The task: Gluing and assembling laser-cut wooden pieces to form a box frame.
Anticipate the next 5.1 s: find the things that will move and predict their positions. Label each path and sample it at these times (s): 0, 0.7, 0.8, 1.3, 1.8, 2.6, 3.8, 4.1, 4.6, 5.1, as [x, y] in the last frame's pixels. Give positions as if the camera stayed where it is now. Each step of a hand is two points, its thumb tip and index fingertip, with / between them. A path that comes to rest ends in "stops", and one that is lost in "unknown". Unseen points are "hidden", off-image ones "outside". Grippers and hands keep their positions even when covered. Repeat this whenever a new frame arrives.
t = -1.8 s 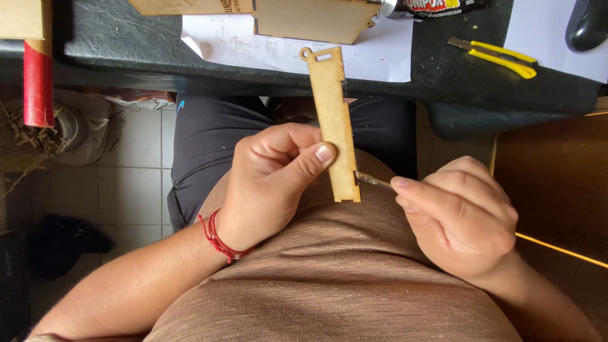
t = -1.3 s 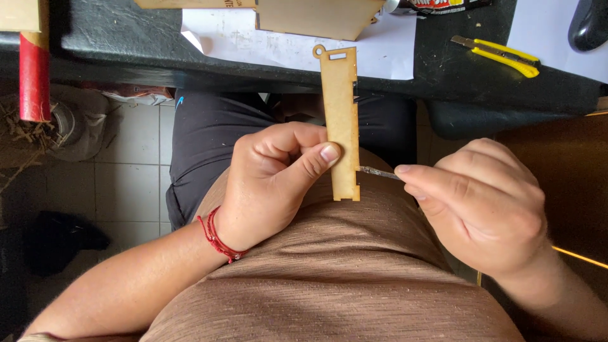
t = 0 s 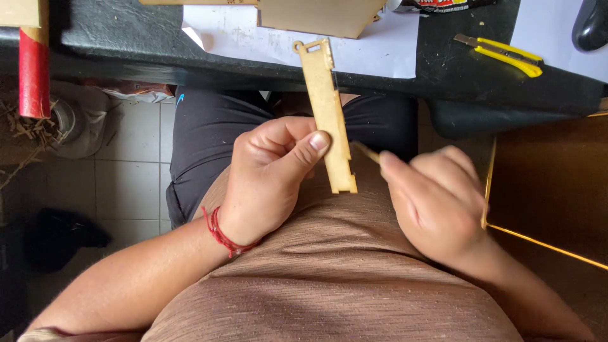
notched wooden strip with ring tab: [328, 116] [339, 123] [339, 122] [280, 109] [303, 80] [305, 38] outside outside outside outside
thin wooden glue applicator stick: [374, 156] [402, 178] [401, 178] [431, 71] [427, 32] outside outside hidden hidden hidden
left hand: [324, 138]/[332, 139] [337, 146]/[332, 162] [337, 147]/[336, 159] [284, 136]/[283, 138] [306, 103]/[306, 101] [303, 63]/[296, 66] outside outside outside outside
right hand: [390, 165]/[387, 160] [420, 186]/[412, 173] [419, 184]/[409, 173] [446, 73]/[440, 67] [460, 32]/[439, 45] [353, 80]/[381, 78] outside outside outside outside

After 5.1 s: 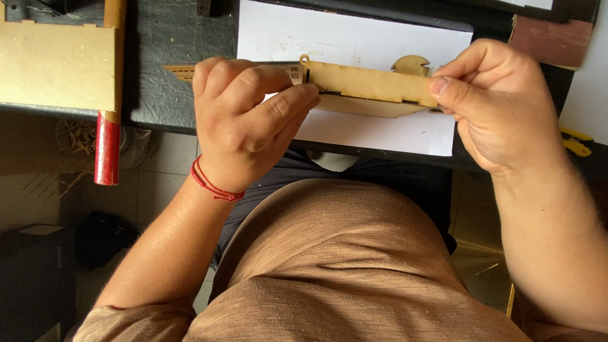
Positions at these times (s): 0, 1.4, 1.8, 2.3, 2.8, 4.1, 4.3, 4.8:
notched wooden strip with ring tab: [372, 84] [317, 74] [317, 80] [314, 84] [336, 86] [315, 88] [313, 89] [324, 93]
left hand: [311, 88]/[314, 87] [296, 88]/[310, 89] [296, 69]/[288, 54] [278, 55]/[278, 53] [248, 52]/[255, 61] [275, 84]/[298, 56] [282, 85]/[297, 58] [281, 89]/[284, 93]
right hand: [430, 85]/[446, 81] [315, 59]/[333, 73] [323, 64]/[346, 69] [333, 66]/[346, 78] [342, 65]/[354, 77] [329, 70]/[344, 84] [319, 67]/[347, 81] [328, 66]/[344, 89]

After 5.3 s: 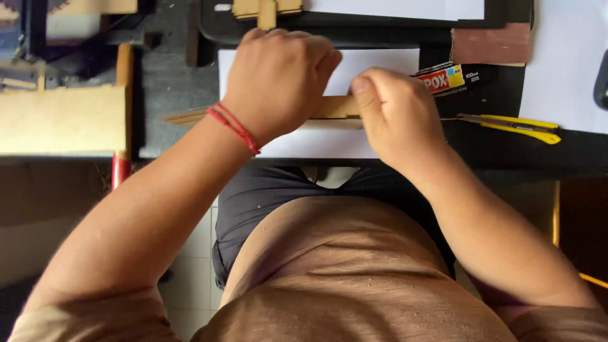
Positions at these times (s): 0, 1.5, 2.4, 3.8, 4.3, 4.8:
notched wooden strip with ring tab: [340, 106] [356, 100] [351, 99] [280, 93] hidden hidden
left hand: [330, 51]/[313, 73] [358, 122]/[327, 103] [329, 111]/[338, 86] [273, 175]/[253, 170] [269, 196]/[252, 190] [253, 179]/[238, 178]
right hand: [358, 80]/[362, 99] [363, 112]/[360, 92] [362, 106]/[358, 102] [265, 13]/[262, 10] [315, 52]/[356, 71] [119, 36]/[234, 97]

